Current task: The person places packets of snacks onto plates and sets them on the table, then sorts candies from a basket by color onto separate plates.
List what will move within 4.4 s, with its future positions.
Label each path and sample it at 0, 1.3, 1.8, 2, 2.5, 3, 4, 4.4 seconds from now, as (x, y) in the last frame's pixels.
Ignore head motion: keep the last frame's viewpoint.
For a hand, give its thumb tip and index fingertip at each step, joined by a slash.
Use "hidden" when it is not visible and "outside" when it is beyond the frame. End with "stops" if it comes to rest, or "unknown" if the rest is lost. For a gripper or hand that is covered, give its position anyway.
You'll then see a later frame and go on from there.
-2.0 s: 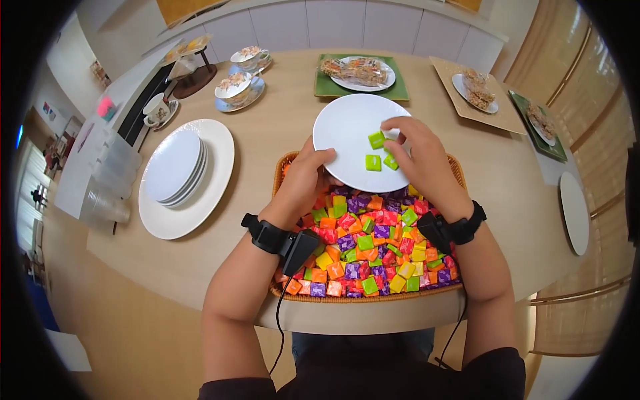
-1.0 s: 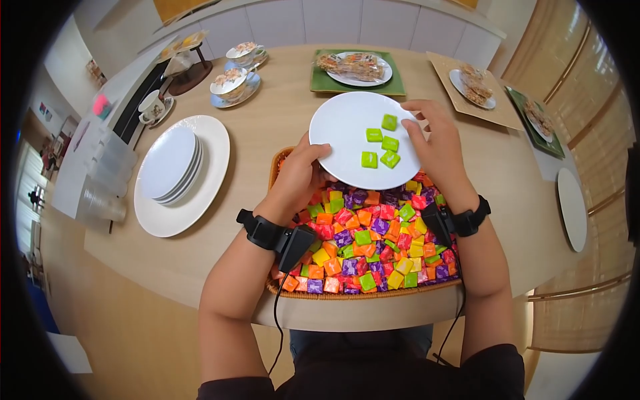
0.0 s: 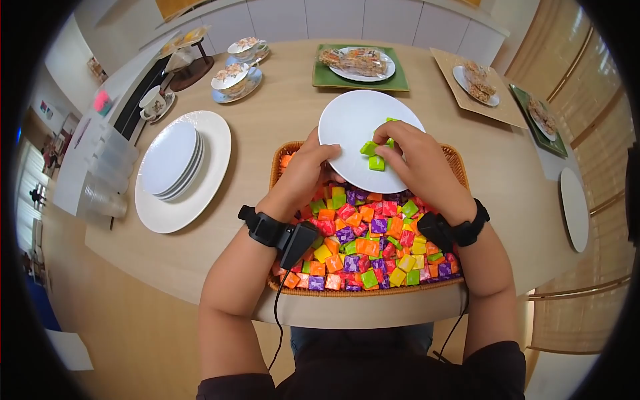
small white plate: (370, 141) (350, 121) (361, 128) (374, 143) (363, 128) stops
green wrapped candy: (391, 121) (361, 102) (377, 111) stops
green wrapped candy: (369, 149) (345, 130) (355, 139) (367, 152) (356, 138) stops
green wrapped candy: hidden hidden (371, 155) (381, 129) (350, 120) stops
green wrapped candy: hidden hidden hidden hidden (354, 246) (353, 244) (365, 111) (368, 112)
left hand: (336, 146)/(340, 128) (319, 135)/(320, 119) (328, 139)/(330, 119) (340, 147)/(343, 129) (329, 139)/(332, 121) stops
right hand: (381, 154)/(385, 146) (366, 249)/(351, 239) (372, 168)/(371, 152) (389, 135)/(385, 125) (363, 215)/(353, 204) (363, 242)/(355, 230) (357, 252)/(343, 248) (360, 252)/(342, 248)

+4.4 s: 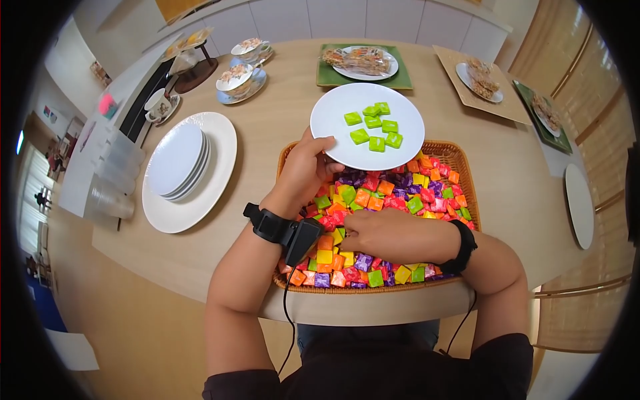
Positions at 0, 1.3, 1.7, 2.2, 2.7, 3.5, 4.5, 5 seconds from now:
small white plate: (367, 126) (357, 120) (370, 129) (384, 148) (360, 127) (366, 129) (415, 134) (498, 121)
green wrapped candy: (382, 108) (372, 100) (388, 113) (384, 111) (380, 109) (385, 111) (401, 114) hidden
green wrapped candy: (359, 136) (354, 129) (365, 140) (376, 156) (359, 135) (361, 138) (366, 141) hidden
green wrapped candy: (352, 118) (344, 113) (358, 122) (375, 135) (351, 118) (354, 119) (367, 121) hidden
green wrapped candy: (371, 111) (361, 104) (376, 115) (395, 133) (364, 109) (369, 111) (390, 113) hidden
green wrapped candy: hidden (342, 137) (352, 147) (361, 161) (346, 142) (349, 145) (353, 148) hidden
green wrapped candy: hidden hidden (360, 176) (398, 121) (366, 98) (371, 99) (392, 101) hidden
green wrapped candy: hidden hidden hidden hidden hidden (354, 236) (354, 127) hidden
left hand: (334, 137)/(335, 119) (326, 133)/(328, 117) (334, 140)/(335, 121) (347, 151)/(355, 133) (331, 138)/(334, 120) (332, 138)/(334, 121) (340, 138)/(347, 121) (340, 131)/(357, 129)
right hand: (365, 249)/(348, 245) (366, 230)/(363, 227) (375, 178)/(368, 167) (412, 136)/(410, 129) (358, 248)/(349, 234) (360, 244)/(343, 228) (425, 115)/(420, 119) (514, 130)/(506, 129)

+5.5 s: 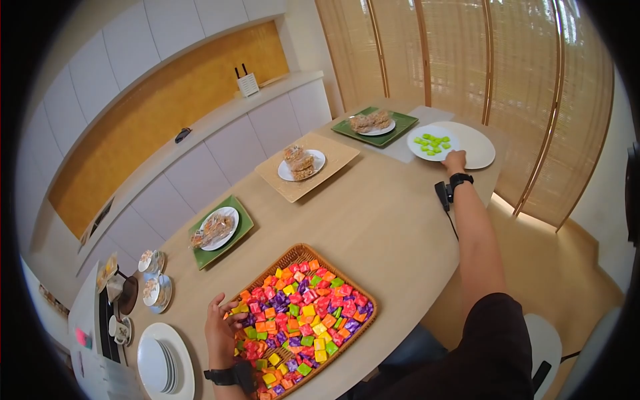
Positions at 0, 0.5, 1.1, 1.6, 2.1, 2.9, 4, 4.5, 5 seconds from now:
small white plate: (433, 142) (456, 148) (455, 143) (448, 151) stops
small white plate: (153, 364) (153, 364) (153, 364) (153, 364) (152, 362) (153, 356) (211, 307) (219, 316) (212, 312)
red wrapped candy: hidden hidden hidden hidden hidden (249, 309) (211, 298) (218, 307) (209, 303)
red wrapped candy: hidden hidden hidden hidden hidden hidden hidden (257, 328) (221, 313)
left hand: (213, 304)/(222, 296) (210, 305)/(218, 296) (211, 305)/(219, 296) (153, 316)/(157, 302) (150, 372)/(142, 380) (154, 377)/(152, 385) (193, 334)/(192, 320) (200, 340)/(199, 327) (197, 339)/(195, 327)
right hand: (448, 149)/(452, 152) (466, 155)/(474, 154) (470, 137)/(475, 139) (334, 166)/(333, 165) (262, 305)/(252, 305) (255, 320)/(244, 314) (225, 277)/(224, 268) (261, 326)/(259, 320) (260, 289)/(257, 284)

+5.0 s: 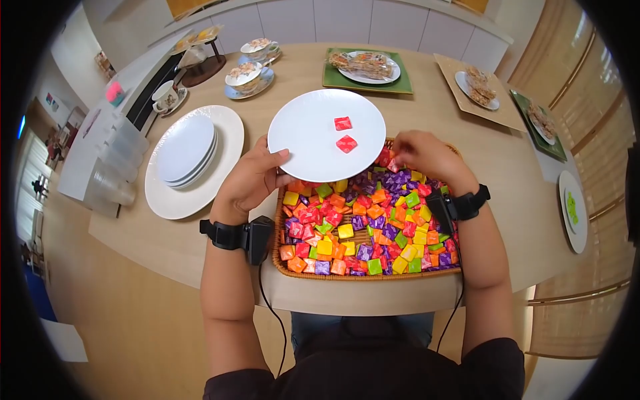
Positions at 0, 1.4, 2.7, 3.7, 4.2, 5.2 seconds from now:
small white plate: (327, 135) (332, 143) (326, 137) (314, 141) (309, 130) (315, 132)
red wrapped candy: (343, 123) (350, 133) (342, 126) (332, 121) (327, 119) (335, 123)
red wrapped candy: (346, 144) (351, 155) (345, 148) (344, 149) (333, 137) (338, 139)
red wrapped candy: (394, 164) (348, 120) (340, 113) (328, 109) (322, 107) (330, 111)
red wrapped candy: hidden (394, 165) (322, 150) (320, 153) (312, 141) (317, 144)
left hand: (289, 151)/(290, 135) (292, 154)/(293, 135) (286, 151)/(286, 136) (285, 153)/(290, 135) (277, 146)/(279, 132) (284, 150)/(283, 134)
right hand: (400, 155)/(398, 147) (401, 165)/(392, 148) (417, 198)/(414, 180) (321, 155)/(320, 140) (341, 224)/(327, 223) (349, 219)/(339, 211)

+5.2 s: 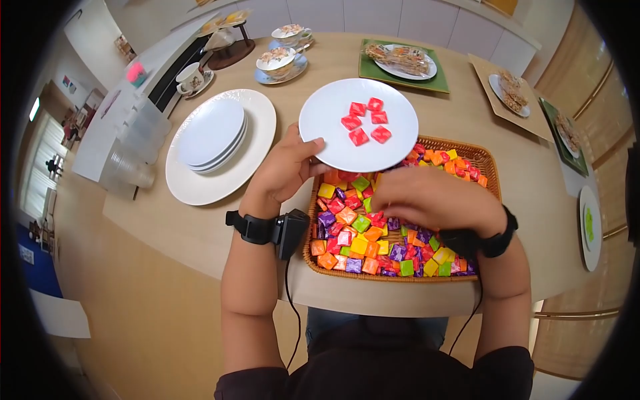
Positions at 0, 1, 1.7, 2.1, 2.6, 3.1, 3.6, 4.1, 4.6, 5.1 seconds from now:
small white plate: (358, 125) (379, 145) (371, 129) (383, 147) (369, 129) (370, 142) (382, 162) (462, 137) (589, 193) (565, 191)
red wrapped candy: (379, 117) hidden (392, 124) (391, 123) (390, 122) (407, 144) (423, 166) (469, 146) hidden hidden
red wrapped candy: (381, 134) hidden (393, 141) (393, 140) (392, 138) (402, 162) (412, 186) (459, 157) hidden hidden
red wrapped candy: (375, 104) hidden (388, 111) (388, 110) (387, 108) (402, 123) (429, 150) (477, 136) hidden hidden
red wrapped candy: (359, 137) hidden (370, 141) (369, 138) (369, 135) (380, 153) (392, 172) hidden hidden hidden
red wrapped candy: (351, 122) (374, 139) (362, 127) (362, 125) (361, 123) (370, 135) (395, 156) hidden hidden hidden
red wrapped candy: (358, 109) (385, 125) (370, 113) (370, 112) (369, 111) (383, 123) (410, 145) (466, 123) hidden hidden
red wrapped candy: hidden (378, 162) (372, 149) (385, 169) (376, 156) (376, 176) (383, 200) (432, 157) hidden hidden
orange wrapped candy: hidden hidden hidden (362, 155) (348, 138) (353, 149) (372, 167) (429, 125) (549, 160) hidden
red wrapped candy: hidden hidden hidden hidden hidden (393, 160) (394, 130) (451, 107) hidden hidden
left hand: (324, 141)/(323, 124) (346, 155)/(340, 135) (334, 143)/(333, 128) (352, 156)/(343, 136) (333, 142)/(332, 127) (336, 150)/(333, 131) (357, 169)/(358, 141) (324, 127)/(338, 116) (320, 130)/(332, 116) (291, 124)/(295, 110)
right hand: (390, 219)/(382, 210) (396, 158)/(393, 145) (395, 216)/(388, 205) (385, 157)/(377, 143) (395, 184)/(392, 168) (401, 169)/(395, 155) (444, 125)/(447, 107) (495, 137)/(483, 138) (564, 191)/(560, 192) (563, 204)/(560, 207)

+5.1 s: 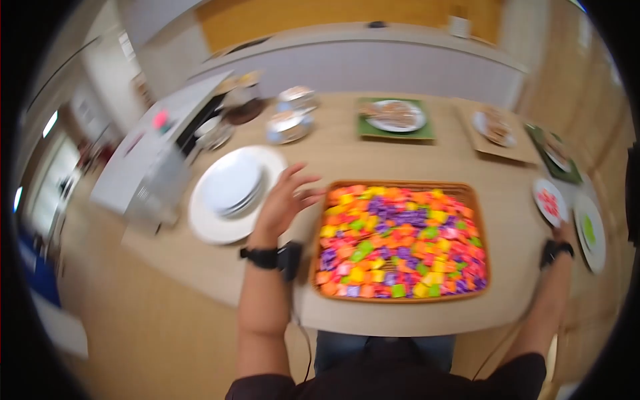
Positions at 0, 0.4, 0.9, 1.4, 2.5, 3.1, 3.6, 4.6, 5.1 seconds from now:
small white plate: (231, 181) (231, 181) (231, 181) (228, 183) (345, 170) (372, 198) (355, 178) (402, 169) (381, 157)
purple wrapped candy: hidden hidden hidden (383, 210) (362, 157) (392, 191) (372, 167) (420, 161) (394, 146)
purple wrapped candy: hidden hidden hidden hidden hidden (399, 197) (368, 184) (386, 168) (395, 160)
purple wrapped candy: hidden hidden hidden hidden hidden hidden hidden (405, 189) (385, 170)
left hand: (298, 177)/(301, 166) (234, 178)/(228, 173) (224, 199)/(206, 206) (212, 199)/(200, 195) (312, 182)/(302, 169) (343, 203)/(336, 183) (325, 190)/(318, 172) (374, 175)/(374, 161) (355, 171)/(353, 156)
right hand: (558, 217)/(556, 220) (560, 192)/(562, 191) (410, 210)/(408, 196) (395, 221)/(391, 213) (409, 191)/(410, 189) (407, 198)/(407, 188) (420, 211)/(421, 202) (410, 190)/(411, 182) (428, 219)/(425, 207)

